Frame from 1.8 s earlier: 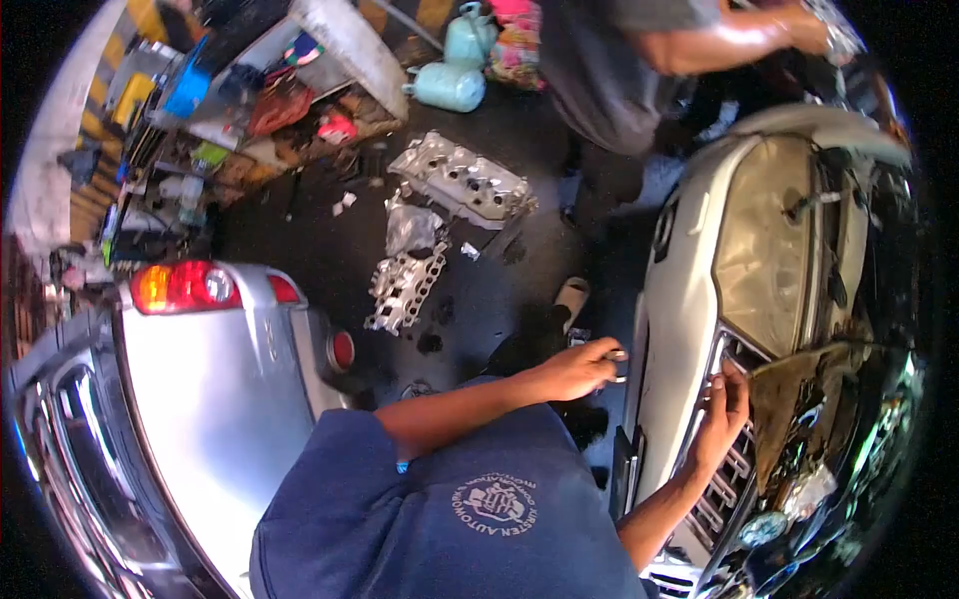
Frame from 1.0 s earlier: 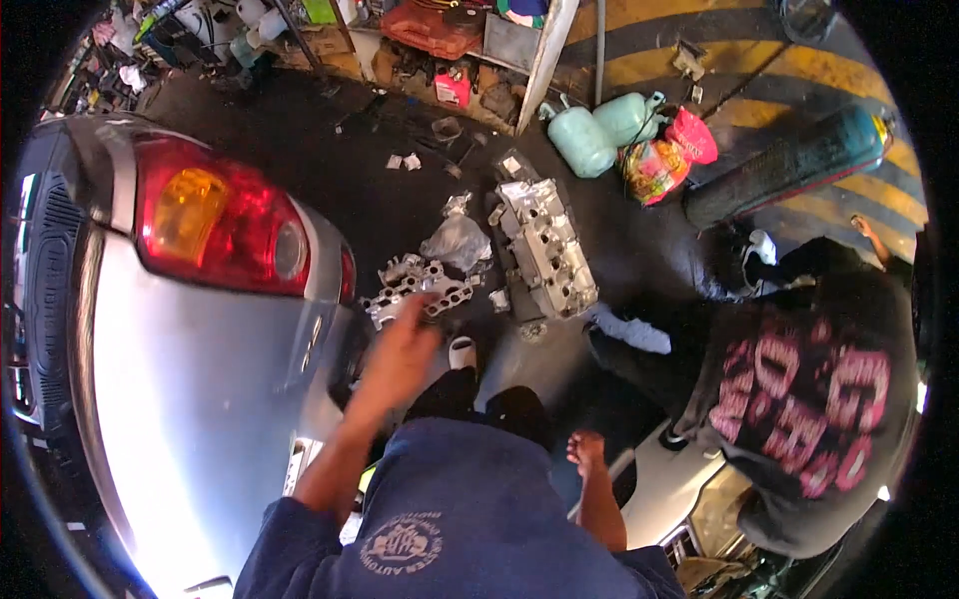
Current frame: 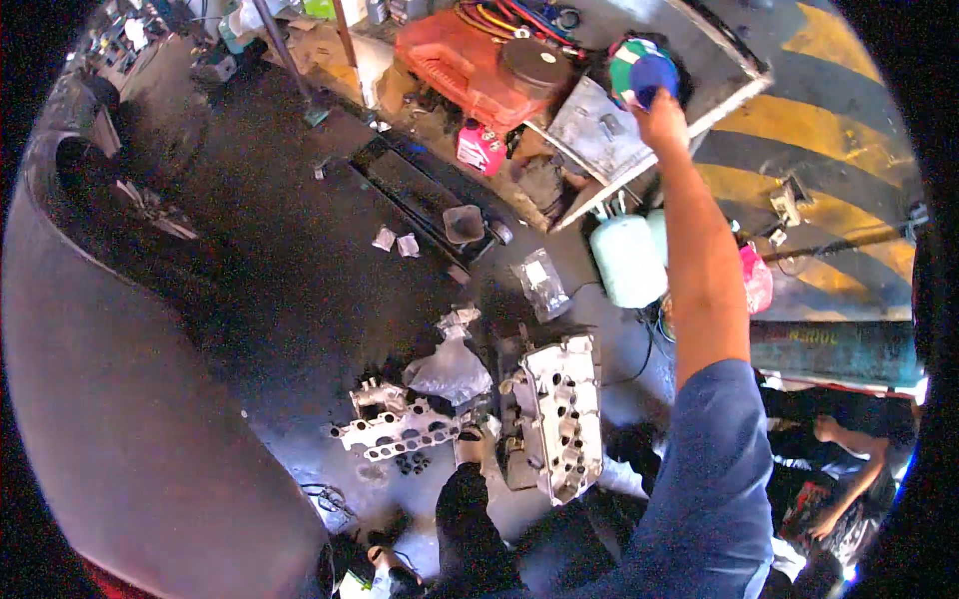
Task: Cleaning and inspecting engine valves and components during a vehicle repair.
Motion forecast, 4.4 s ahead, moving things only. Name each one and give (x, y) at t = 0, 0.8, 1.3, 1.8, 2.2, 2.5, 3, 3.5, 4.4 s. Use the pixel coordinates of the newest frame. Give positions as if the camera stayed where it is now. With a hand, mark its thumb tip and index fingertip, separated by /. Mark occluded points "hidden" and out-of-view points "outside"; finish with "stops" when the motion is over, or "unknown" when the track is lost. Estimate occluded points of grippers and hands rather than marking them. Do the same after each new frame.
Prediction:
green, white and blue round rag: (644, 73) (680, 296) outside outside hidden outside hidden hidden hidden
right hand: (636, 103)/(659, 94) (719, 282)/(700, 248) outside outside unknown

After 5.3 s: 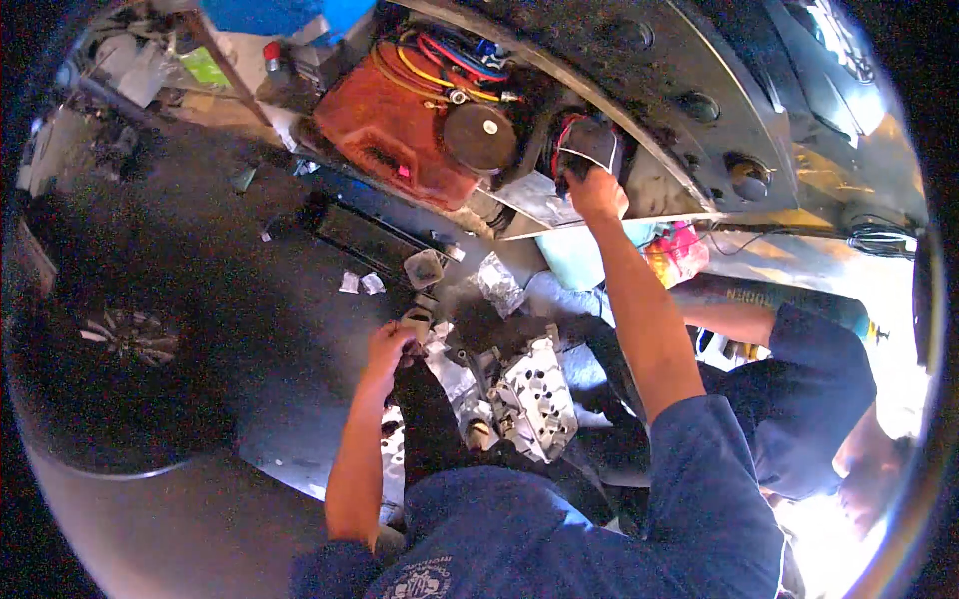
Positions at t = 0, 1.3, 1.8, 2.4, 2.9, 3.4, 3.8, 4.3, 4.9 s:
black and red stitched rag: (587, 147) (624, 432) (664, 533) (638, 585) outside outside outside outside outside
forked metal clamp: (414, 332) hidden hidden (631, 544) hidden hidden hidden outside outside
left hand: (414, 330)/(415, 334) (568, 340)/(566, 330) (576, 451)/(577, 441) (624, 557)/(632, 533) outside/(602, 593) outside outside outside outside
right hand: (566, 176)/(590, 184) (561, 438)/(551, 438) (614, 485)/(591, 457) (608, 529)/(614, 516) (587, 587)/(589, 583) outside outside outside outside

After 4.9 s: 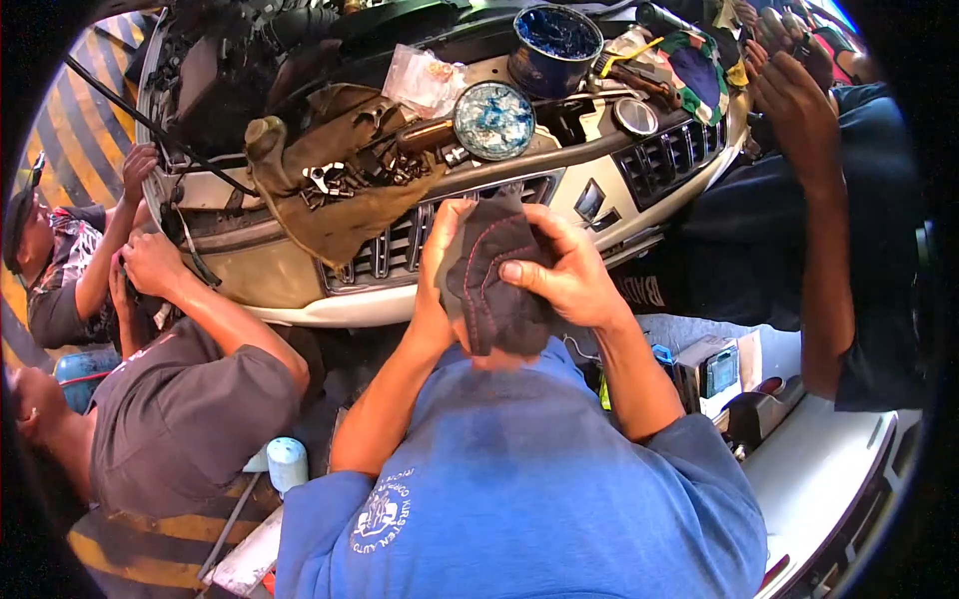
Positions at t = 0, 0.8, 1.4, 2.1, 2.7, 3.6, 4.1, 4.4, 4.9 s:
black and red stitched rag: (494, 277) (468, 229) (448, 219) (410, 224) (441, 263) (514, 270) (527, 217) (476, 235) (554, 233)
forked metal clamp: (463, 273) (403, 234) (365, 212) (394, 199) (421, 187) (474, 180) (472, 180) (423, 176) (351, 173)
left hand: (495, 235)/(491, 211) (378, 211)/(369, 196) (342, 188)/(339, 172) (362, 187)/(361, 166) (405, 181)/(409, 169) (486, 197)/(480, 172) (473, 201)/(461, 171) (479, 248)/(469, 204) (362, 185)/(349, 172)
right hand: (509, 278)/(501, 216) (494, 200)/(458, 174) (451, 148)/(431, 156) (428, 157)/(416, 160) (449, 206)/(432, 203) (512, 186)/(491, 168) (544, 142)/(532, 115) (485, 181)/(477, 164) (557, 158)/(490, 163)

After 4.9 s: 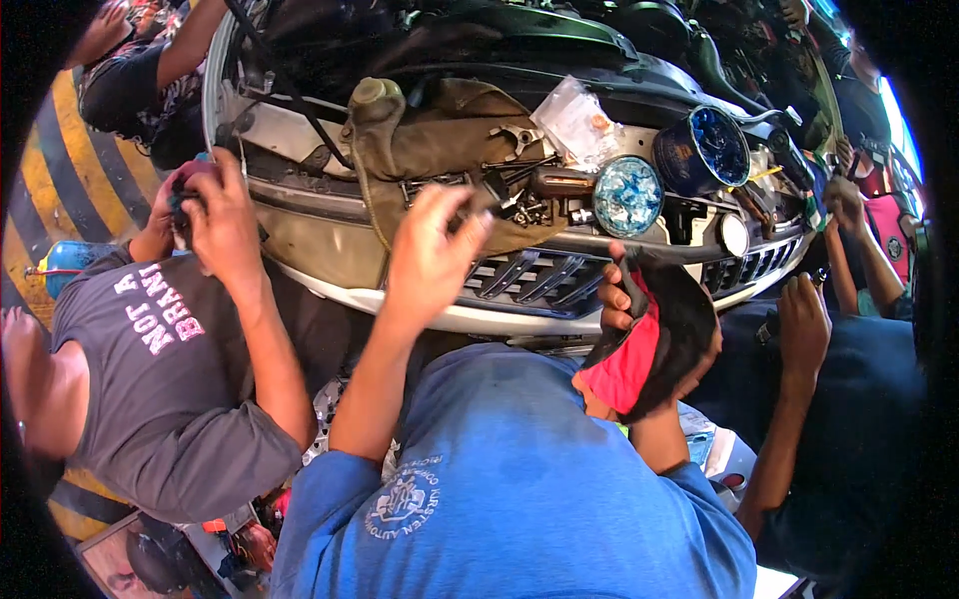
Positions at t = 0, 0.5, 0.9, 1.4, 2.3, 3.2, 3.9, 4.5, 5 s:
black and red stitched rag: (647, 337) (634, 356) (624, 356) (627, 364) (606, 330) (513, 284) (519, 282) (515, 293) (567, 306)
forked metal clamp: (479, 199) (450, 144) (452, 143) (444, 138) stops
small black metal bracket: (497, 189) (497, 189) (497, 189) (497, 189) (495, 187) (478, 202) (490, 222) (483, 226) (473, 242)
left hand: (489, 219)/(475, 195) (465, 153)/(448, 139) (460, 148)/(446, 123) (455, 159)/(441, 122) (492, 196)/(491, 175) (456, 186)/(469, 175) (473, 203)/(489, 195) (467, 213)/(476, 200) (448, 213)/(477, 208)
right hand: (676, 269)/(617, 246) (653, 293)/(588, 274) (670, 306)/(597, 285) (659, 314)/(603, 301) (629, 293)/(583, 261) (514, 228)/(503, 222) (505, 247)/(500, 234) (494, 269)/(489, 260) (564, 249)/(549, 236)

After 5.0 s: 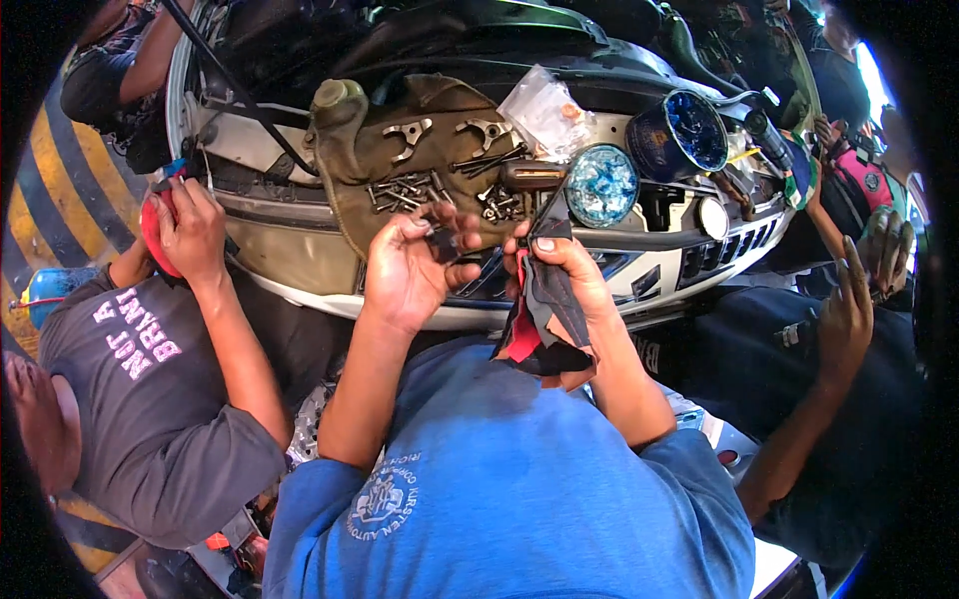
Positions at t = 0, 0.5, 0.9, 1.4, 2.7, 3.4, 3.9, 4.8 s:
black and red stitched rag: (542, 299) (554, 315) (549, 320) (561, 321) (633, 321) (561, 329) (447, 400) (465, 430)
small black metal bracket: (442, 241) (559, 252) (532, 258) (536, 264) (555, 364) hidden hidden (436, 439)
left hand: (415, 213)/(445, 205) (543, 263)/(548, 271) (519, 277)/(520, 287) (532, 279)/(525, 298) (575, 313)/(558, 343) (509, 298)/(512, 317) (424, 361)/(428, 351) (439, 427)/(439, 423)
right hand: (536, 242)/(520, 229) (554, 271)/(547, 244) (542, 283)/(529, 242) (556, 279)/(548, 254) (688, 263)/(659, 259) (565, 259)/(538, 251) (441, 345)/(445, 339) (488, 390)/(487, 384)

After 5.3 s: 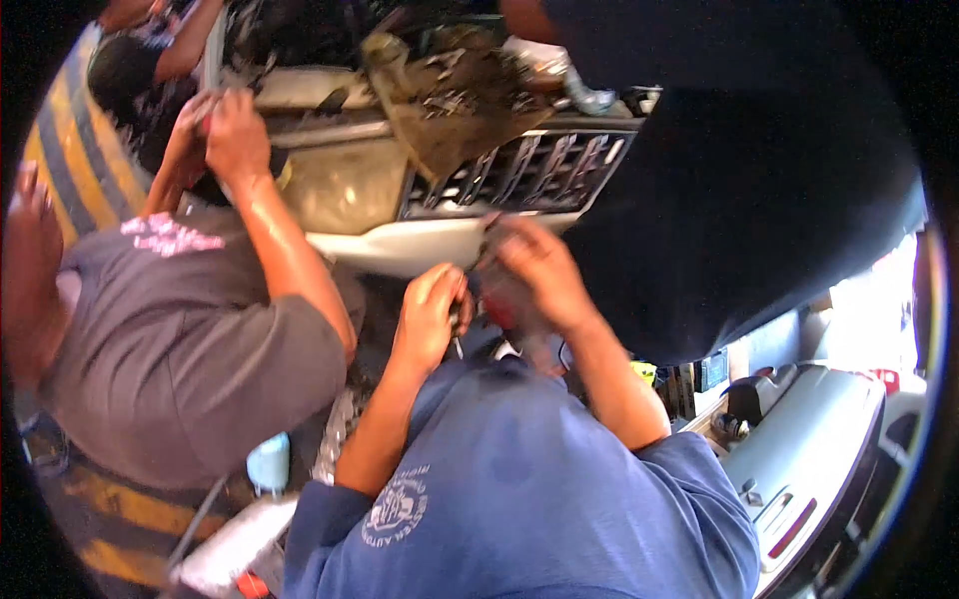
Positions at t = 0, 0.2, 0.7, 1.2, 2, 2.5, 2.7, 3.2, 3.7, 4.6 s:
black and red stitched rag: (509, 292) (495, 325) (529, 323) (528, 340) (550, 353) (530, 314) (529, 301) (484, 311) (535, 304) (578, 334)
small black metal bracket: (457, 322) (468, 308) (495, 275) (491, 307) (507, 316) (488, 309) (481, 311) (460, 242) (440, 176) hidden
left hand: (454, 273)/(453, 303) (452, 282)/(462, 275) (485, 265)/(502, 275) (494, 292)/(496, 306) (509, 292)/(509, 314) (484, 283)/(488, 303) (474, 280)/(483, 301) (469, 301)/(467, 306) (436, 183)/(435, 186) (508, 79)/(490, 76)
right hand: (507, 245)/(489, 240) (474, 263)/(478, 258) (529, 272)/(525, 252) (521, 280)/(515, 275) (534, 302)/(532, 289) (532, 246)/(504, 256) (540, 244)/(514, 250) (498, 273)/(484, 279) (540, 259)/(526, 277) (578, 293)/(568, 302)

